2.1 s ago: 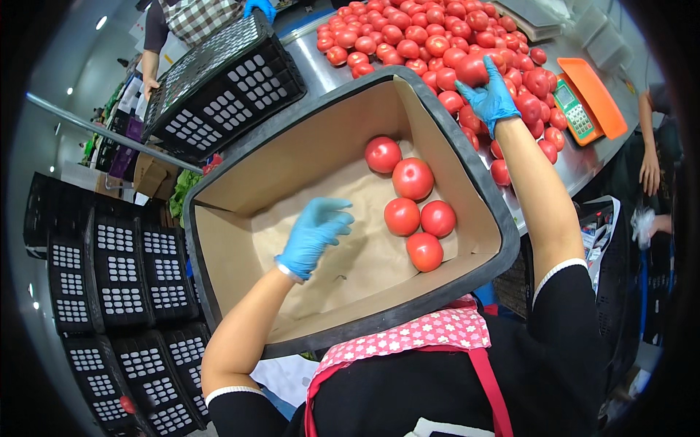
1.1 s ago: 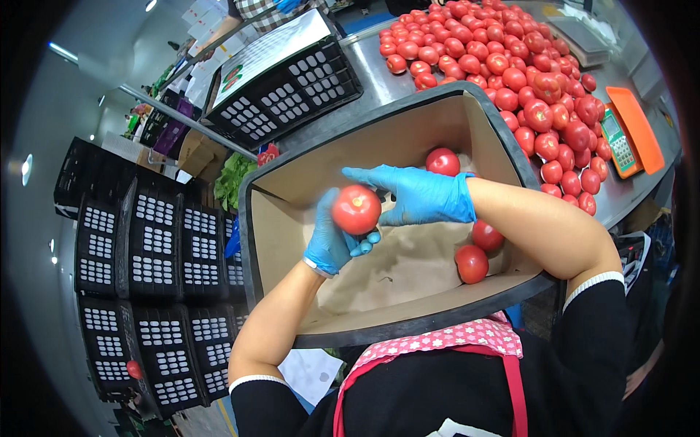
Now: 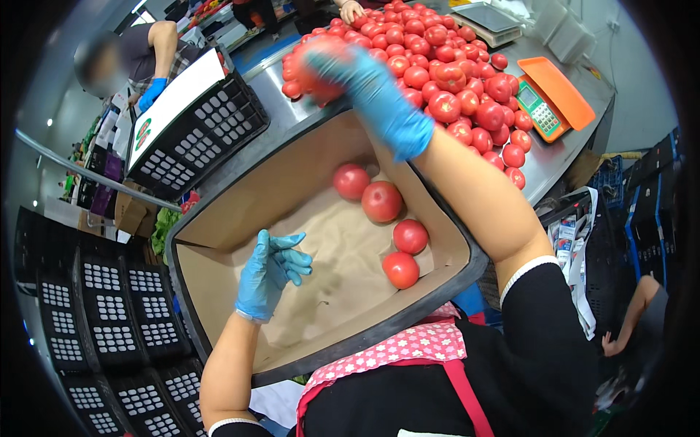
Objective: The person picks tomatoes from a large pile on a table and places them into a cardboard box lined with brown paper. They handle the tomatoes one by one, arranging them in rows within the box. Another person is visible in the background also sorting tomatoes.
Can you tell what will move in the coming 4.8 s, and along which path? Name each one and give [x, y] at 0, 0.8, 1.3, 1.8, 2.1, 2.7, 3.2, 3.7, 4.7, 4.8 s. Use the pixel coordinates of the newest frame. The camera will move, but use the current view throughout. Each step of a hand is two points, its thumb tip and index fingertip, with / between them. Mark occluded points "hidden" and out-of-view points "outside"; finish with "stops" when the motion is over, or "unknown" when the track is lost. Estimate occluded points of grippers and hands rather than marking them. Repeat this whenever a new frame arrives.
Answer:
red tomato: [400, 269] [397, 269] [282, 253] [282, 244] [278, 249] [289, 243] [284, 112] [546, 148] [535, 158] [535, 158]
red tomato: [410, 236] [410, 236] [410, 236] [410, 236] [410, 236] [410, 236] [410, 236] [410, 236] [303, 243] [301, 245]
left hand: [260, 233]/[299, 238] [397, 279]/[410, 245] [262, 244]/[281, 239] [257, 235]/[288, 235] [271, 238]/[299, 240] [256, 239]/[304, 251] [255, 244]/[301, 253] [286, 249]/[310, 255] [289, 216]/[329, 231] [281, 218]/[321, 235]
right hand: [314, 69]/[300, 70] [285, 188]/[278, 168] [314, 253]/[267, 224] [285, 225]/[285, 228] [287, 230]/[281, 232] [301, 235]/[276, 220] [277, 146]/[281, 96] [540, 140]/[558, 153] [345, 216]/[305, 202] [335, 231]/[296, 216]

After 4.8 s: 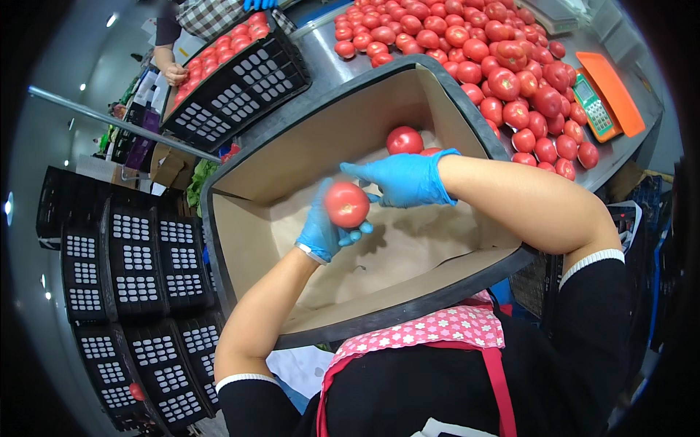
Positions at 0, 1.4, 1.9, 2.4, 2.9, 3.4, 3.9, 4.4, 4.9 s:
large red tomato: [432, 157] [432, 170] [349, 200] [329, 202] [339, 201] [340, 121] [537, 110] [536, 139] [536, 139]
red tomato: [405, 143] [405, 143] [405, 143] [405, 143] [405, 143] [405, 143] [405, 143] [405, 143] [392, 159]
left hand: [328, 175]/[369, 197] [444, 192]/[436, 150] [320, 184]/[354, 187] [307, 185]/[347, 190] [307, 182]/[343, 189] [300, 185]/[351, 197] [321, 191]/[357, 201] [315, 190]/[345, 192] [305, 187]/[334, 191]
right hand: [385, 194]/[345, 173] [447, 50]/[440, 16] [381, 204]/[343, 160] [342, 211]/[332, 169] [338, 180]/[341, 201] [348, 159]/[342, 67] [536, 112]/[555, 105] [381, 110]/[366, 102] [397, 164]/[383, 150]

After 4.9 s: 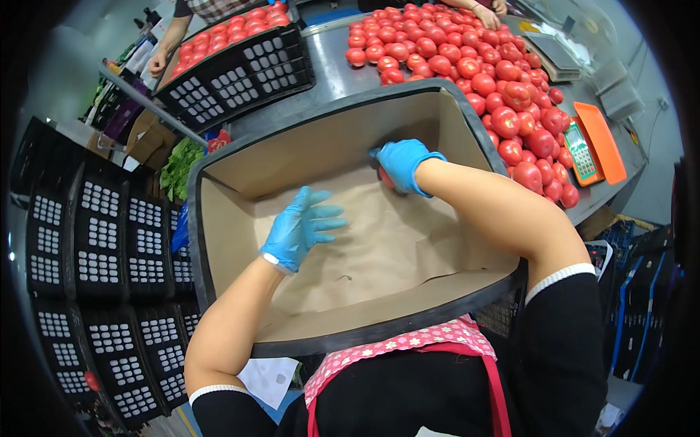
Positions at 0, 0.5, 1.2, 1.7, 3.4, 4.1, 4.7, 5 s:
red tomato: [390, 174] [333, 195] [316, 184] [331, 167] hidden hidden hidden hidden
brown paper sheet: [418, 227] [418, 227] [418, 227] [418, 227] [410, 215] [337, 37] [254, 207] [227, 223]
brown paper sheet: [262, 240] [262, 240] [262, 240] [262, 240] [262, 240] [280, 264] [169, 328] [156, 347]
left hand: [306, 186]/[331, 196] [305, 184]/[323, 179] [294, 180]/[323, 183] [301, 182]/[342, 202] [263, 258]/[219, 220] [251, 247]/[197, 215] [146, 262]/[153, 242] [125, 264]/[137, 248]
right hand: [395, 180]/[382, 163] [348, 210]/[318, 159] [338, 169]/[327, 155] [319, 195]/[321, 144] [453, 178]/[419, 147] outside [387, 106]/[358, 93] [354, 146]/[330, 136]

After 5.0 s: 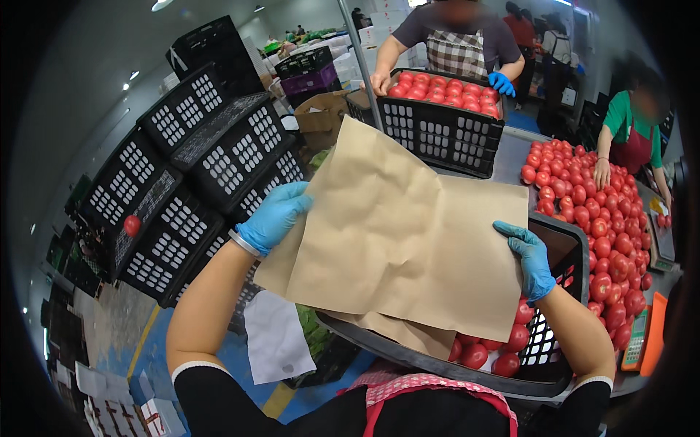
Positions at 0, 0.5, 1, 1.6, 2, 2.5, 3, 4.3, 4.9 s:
brown paper sheet: [410, 235] [406, 238] [191, 223] [265, 326] [309, 344] [309, 344] [309, 344] [309, 344] hidden
brown paper sheet: [284, 268] [333, 292] [241, 191] [283, 293] hidden hidden hidden hidden hidden
red tomato: hidden hidden [457, 281] [457, 281] [457, 281] [451, 286] [433, 268] hidden hidden
left hand: [315, 197]/[329, 195] [339, 222]/[343, 210] [191, 248]/[190, 242] [255, 315]/[254, 335] [441, 265]/[454, 247] [453, 294]/[467, 274] [451, 244]/[464, 267] [444, 306]/[454, 286] [470, 286]/[468, 284]
right hand: [509, 244]/[499, 227] [497, 238]/[489, 227] [535, 218]/[522, 207] [545, 223]/[531, 216] [517, 242]/[513, 239] [508, 252]/[506, 246] [472, 288]/[478, 241] [632, 233]/[627, 222] [493, 276]/[490, 270]

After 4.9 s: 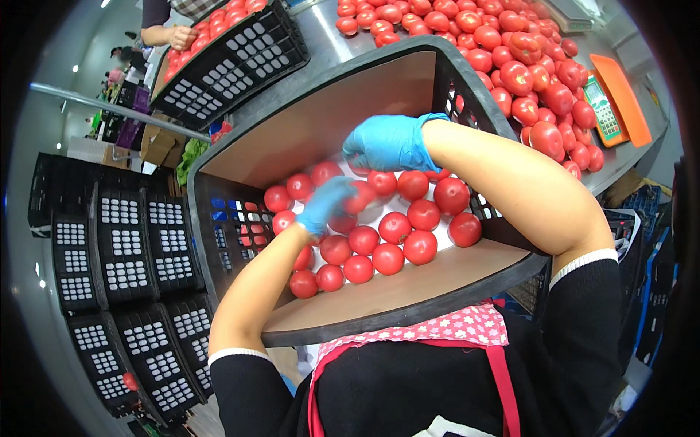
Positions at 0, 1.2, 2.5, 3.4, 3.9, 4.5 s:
red tomato: [358, 197] [338, 119] [330, 178] hidden hidden hidden
red tomato: [342, 221] [349, 205] [282, 130] hidden hidden hidden
left hand: [353, 188]/[356, 182] [351, 220]/[360, 185] [252, 161]/[303, 175] [325, 197]/[307, 162] [343, 189]/[329, 159] [295, 157]/[330, 169]
right hand: [360, 167]/[355, 160] [317, 129]/[314, 110] [293, 139]/[280, 127] outside [350, 153]/[336, 137] [330, 209]/[289, 150]

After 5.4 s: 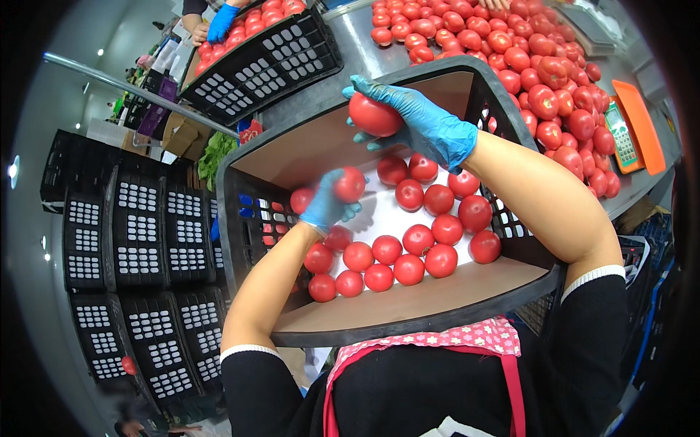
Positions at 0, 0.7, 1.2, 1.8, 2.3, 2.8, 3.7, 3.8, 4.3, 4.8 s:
red tomato: [375, 113] [386, 181] [515, 29] hidden hidden hidden hidden hidden hidden hidden
red tomato: [349, 185] [346, 177] [278, 137] [203, 280] [259, 246] [287, 195] hidden hidden hidden hidden
red tomato: [327, 192] [327, 192] [327, 192] [327, 192] [327, 192] [327, 192] [328, 190] [331, 190] [341, 200] [370, 160]
left hand: [340, 169]/[360, 181] [320, 146]/[361, 174] [239, 118]/[304, 127] [190, 276]/[195, 264] [267, 245]/[251, 235] [295, 195]/[285, 179] [333, 205]/[333, 178] [339, 203]/[337, 177] [321, 176]/[357, 186] [337, 245]/[351, 219]
right hand: [361, 82]/[350, 99] [363, 177]/[349, 150] [483, 29]/[489, 21] [464, 38]/[448, 31] [461, 45]/[448, 39] [465, 47]/[455, 40] [394, 118]/[375, 111] [394, 114]/[376, 106] [366, 214]/[327, 150] [371, 138]/[360, 151]

